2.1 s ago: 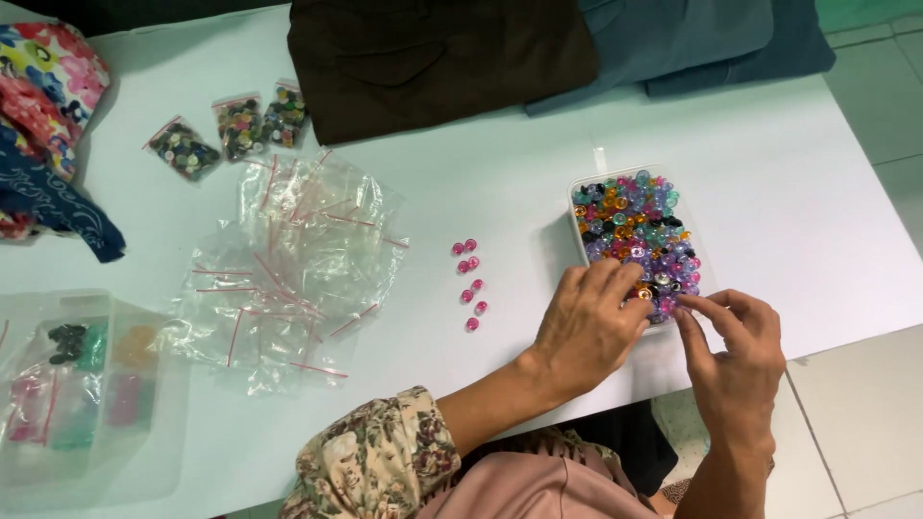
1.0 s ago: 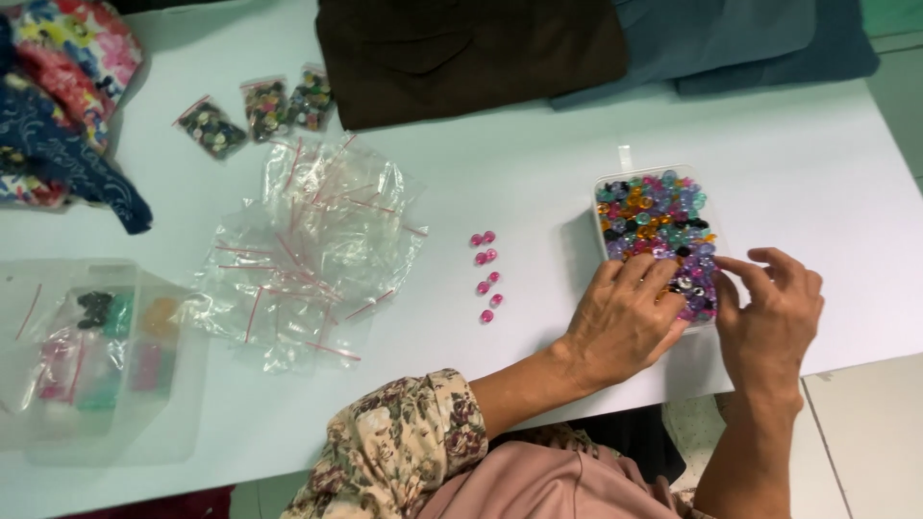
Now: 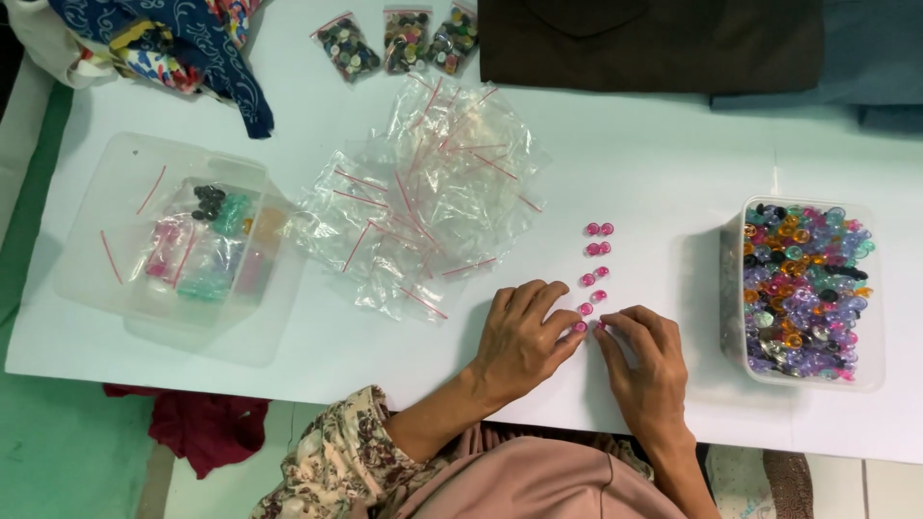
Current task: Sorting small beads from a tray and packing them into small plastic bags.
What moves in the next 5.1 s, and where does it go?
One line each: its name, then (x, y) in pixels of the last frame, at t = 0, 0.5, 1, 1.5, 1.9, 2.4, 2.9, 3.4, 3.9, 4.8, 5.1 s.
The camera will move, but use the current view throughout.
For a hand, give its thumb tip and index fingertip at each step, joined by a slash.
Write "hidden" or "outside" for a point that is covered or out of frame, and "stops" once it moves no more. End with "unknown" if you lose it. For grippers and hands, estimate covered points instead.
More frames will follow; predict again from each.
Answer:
small clear zip bag: hidden hidden (410, 301) (451, 334) (454, 372) (451, 386) (545, 353) (583, 334) (553, 352) (540, 313) (541, 317)
pink bead: (600, 327) (609, 327) (614, 326) (614, 326) (614, 326) (614, 326) (614, 326) (614, 326) (614, 326) (582, 328) (580, 329)
left hand: (582, 322)/(573, 315) (568, 332)/(562, 323) (421, 353)/(419, 346) (420, 346)/(418, 337) (425, 350)/(424, 339) (475, 413)/(468, 364) (555, 343)/(533, 347) (585, 325)/(566, 329) (567, 387)/(595, 320) (559, 350)/(567, 285) (560, 354)/(569, 288)
right hand: (600, 332)/(606, 316) (605, 330)/(609, 314) (463, 346)/(454, 316) (473, 407)/(478, 372) (477, 426)/(466, 392) (497, 410)/(490, 393) (577, 367)/(581, 364) (592, 371)/(600, 343) (570, 378)/(569, 376) (579, 337)/(583, 322) (577, 338)/(580, 325)

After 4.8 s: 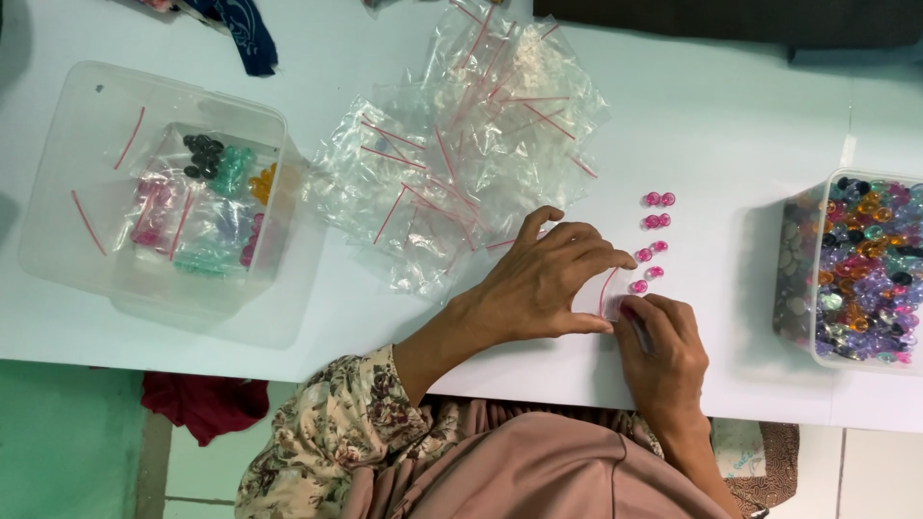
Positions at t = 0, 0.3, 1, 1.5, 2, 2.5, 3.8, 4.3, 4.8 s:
pink bead: (659, 247) (659, 247) (659, 247) (659, 247) (659, 247) (659, 247) hidden (640, 289) hidden
right hand: (623, 315)/(628, 300) (620, 315)/(626, 302) (620, 315)/(635, 301) (672, 280)/(679, 264) (611, 312)/(615, 304) (633, 309)/(634, 301) (632, 276)/(634, 260) (635, 292)/(642, 276) (673, 240)/(686, 222)

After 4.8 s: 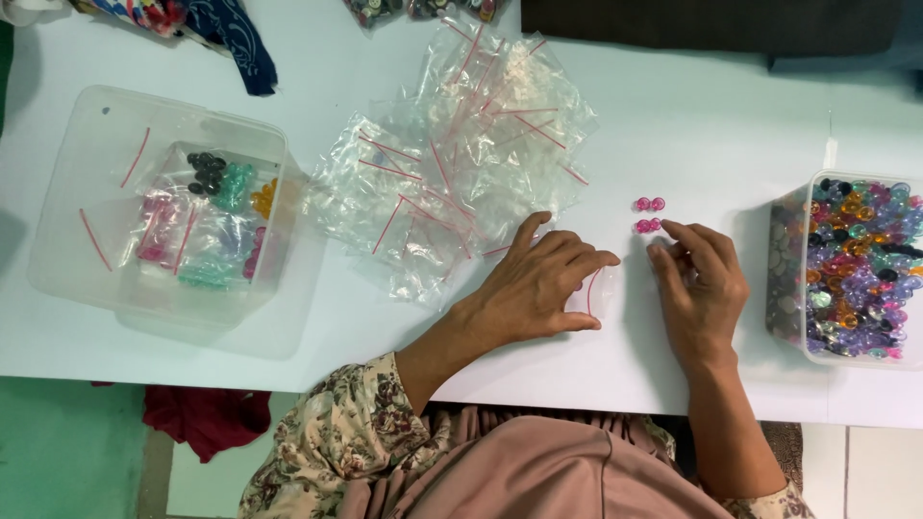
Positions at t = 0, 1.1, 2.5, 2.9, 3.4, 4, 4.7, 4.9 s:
small clear zip bag: (587, 293) (588, 277) (584, 268) (589, 273) (626, 243) (644, 206) (654, 193) (661, 192)
pink bead: (655, 225) (633, 265) hidden hidden hidden hidden hidden hidden
pink bead: (658, 205) (658, 205) (636, 258) hidden hidden hidden hidden hidden
left hand: (597, 329)/(610, 259) (601, 312)/(611, 240) (607, 305)/(609, 228) (616, 297)/(620, 224) (607, 267)/(605, 205) (650, 244)/(647, 222) (643, 232)/(649, 186) (650, 241)/(650, 190)
right hand: (659, 244)/(670, 226) (631, 269)/(637, 254) (636, 266)/(641, 245) (591, 288)/(602, 268) (667, 252)/(669, 242) (674, 217)/(695, 162) (642, 224)/(646, 217) (648, 216)/(647, 219)

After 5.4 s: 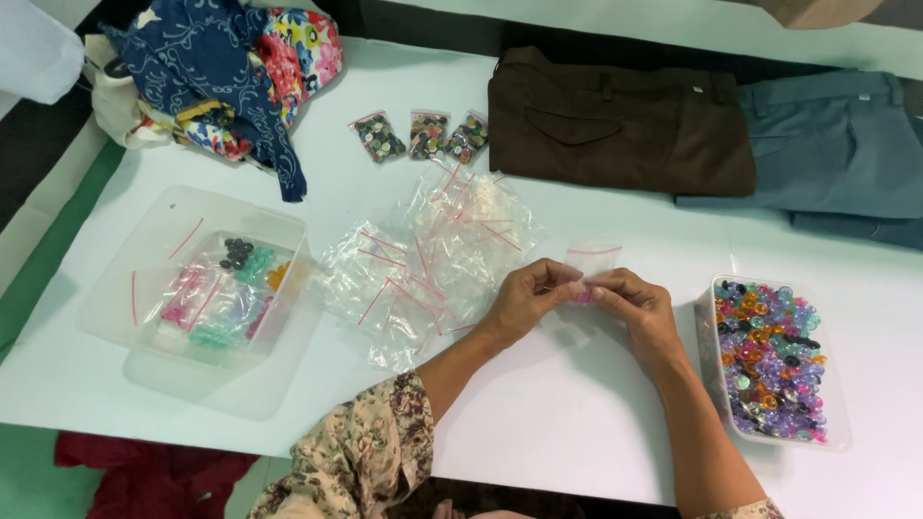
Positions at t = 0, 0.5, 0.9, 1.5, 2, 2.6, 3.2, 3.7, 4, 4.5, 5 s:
small clear zip bag: (590, 272) (591, 283) (600, 273) (600, 273) (600, 277) (599, 279) (595, 276) (611, 294) (608, 301) (610, 306) (603, 290)
left hand: (582, 285)/(581, 275) (582, 286)/(583, 282) (582, 281)/(580, 286) (591, 287)/(586, 292) (594, 291)/(586, 289) (585, 290)/(583, 285) (585, 290)/(586, 285) (597, 310)/(590, 306) (592, 316)/(583, 307) (597, 324)/(582, 318) (597, 309)/(588, 304)
right hand: (591, 290)/(587, 287) (591, 294)/(589, 296) (601, 286)/(599, 294) (595, 290)/(589, 290) (603, 282)/(598, 283) (595, 293)/(594, 300) (597, 290)/(595, 296) (611, 294)/(608, 290) (595, 301)/(593, 302) (591, 298)/(590, 298) (602, 292)/(600, 297)

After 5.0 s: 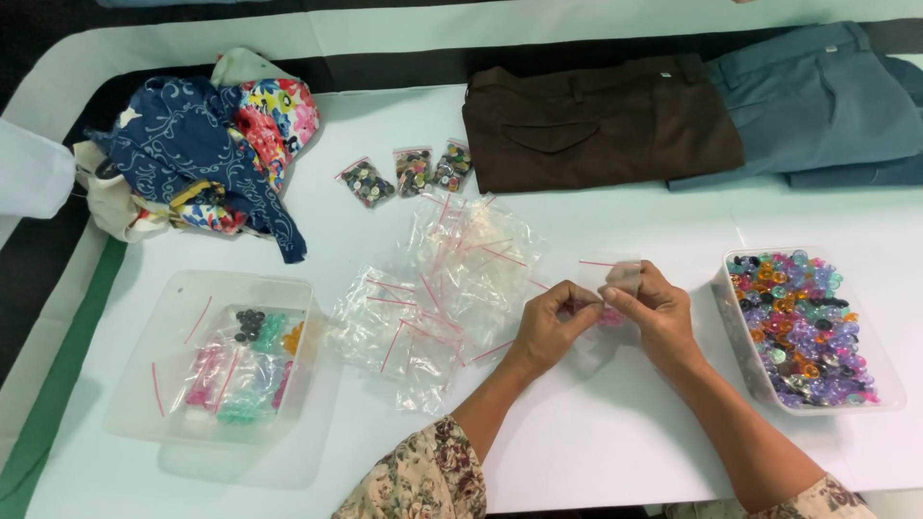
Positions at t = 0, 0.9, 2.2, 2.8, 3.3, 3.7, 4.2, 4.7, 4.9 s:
small clear zip bag: (609, 290) (604, 297) (598, 301) (594, 297) (597, 301) (600, 302) (595, 303) (578, 300) (568, 291)
left hand: (607, 310)/(597, 306) (616, 315)/(610, 309) (600, 298)/(597, 293) (590, 286)/(584, 286) (596, 291)/(592, 286) (598, 291)/(594, 292) (596, 291)/(593, 292) (571, 274)/(569, 273) (548, 274)/(550, 274)
right hand: (607, 292)/(606, 296) (604, 297)/(602, 292) (574, 323)/(577, 319) (614, 283)/(600, 286) (609, 290)/(603, 288) (616, 288)/(612, 284) (605, 294)/(601, 290) (580, 316)/(580, 315) (576, 317)/(567, 309)

